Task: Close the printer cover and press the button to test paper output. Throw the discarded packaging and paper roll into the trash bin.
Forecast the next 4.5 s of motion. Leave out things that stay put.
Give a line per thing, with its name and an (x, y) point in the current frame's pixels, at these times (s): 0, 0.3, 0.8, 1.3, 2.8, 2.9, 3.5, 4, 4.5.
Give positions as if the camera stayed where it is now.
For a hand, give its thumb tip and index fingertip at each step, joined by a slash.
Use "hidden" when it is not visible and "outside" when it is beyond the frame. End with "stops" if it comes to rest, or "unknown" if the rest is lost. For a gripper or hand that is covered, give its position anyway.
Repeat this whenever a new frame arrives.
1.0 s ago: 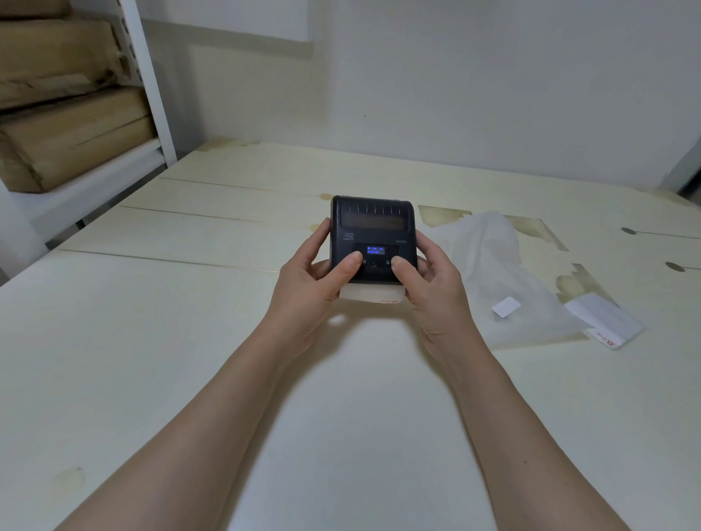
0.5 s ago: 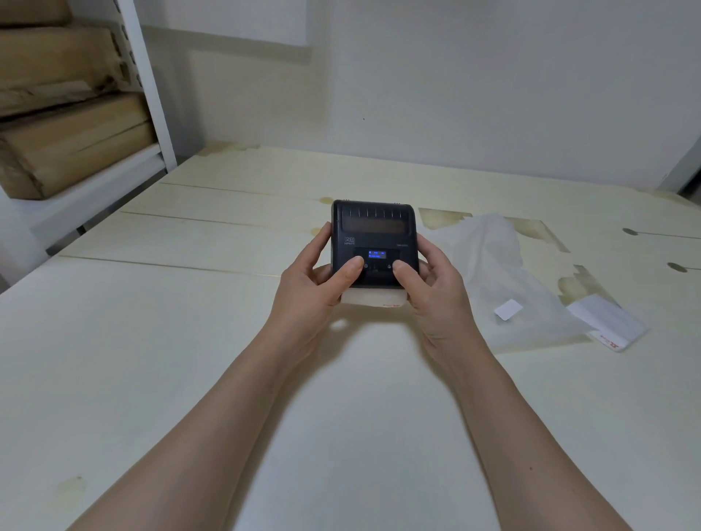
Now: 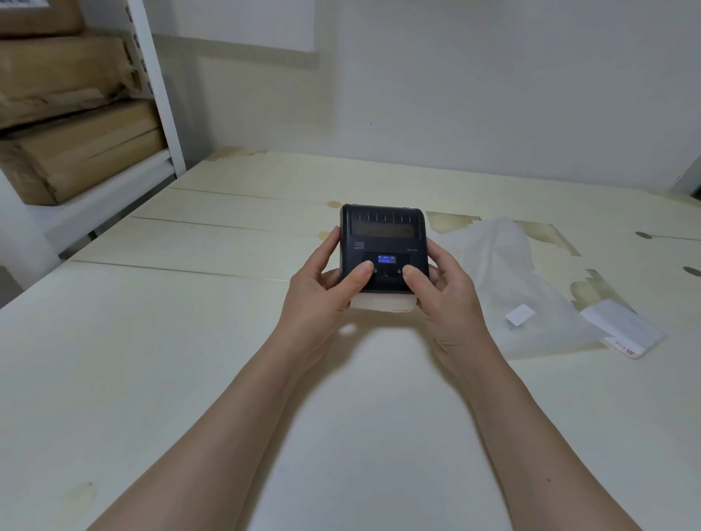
black portable printer: (383, 249) (384, 248) (366, 246) (355, 246) (353, 265) stops
translucent white packaging bag: (510, 289) (510, 289) (510, 289) (510, 289) (510, 289) (510, 289) (510, 289) (519, 298) (509, 334)
folded white label paper: (623, 327) (623, 327) (623, 327) (623, 327) (623, 327) (623, 327) (612, 318) (541, 309) (525, 334)
left hand: (370, 264)/(343, 221) (370, 266)/(346, 222) (354, 254)/(330, 231) (342, 250)/(316, 231) (369, 254)/(353, 220) (434, 267)/(416, 227) (485, 310)/(473, 263) (455, 320)/(459, 267) (469, 340)/(446, 266)
right hand: (406, 269)/(414, 235) (405, 270)/(414, 236) (425, 246)/(430, 233) (438, 243)/(429, 235) (503, 281)/(503, 257) (553, 295)/(561, 271) (624, 353)/(647, 312) (579, 331)/(572, 293) (563, 340)/(608, 320)

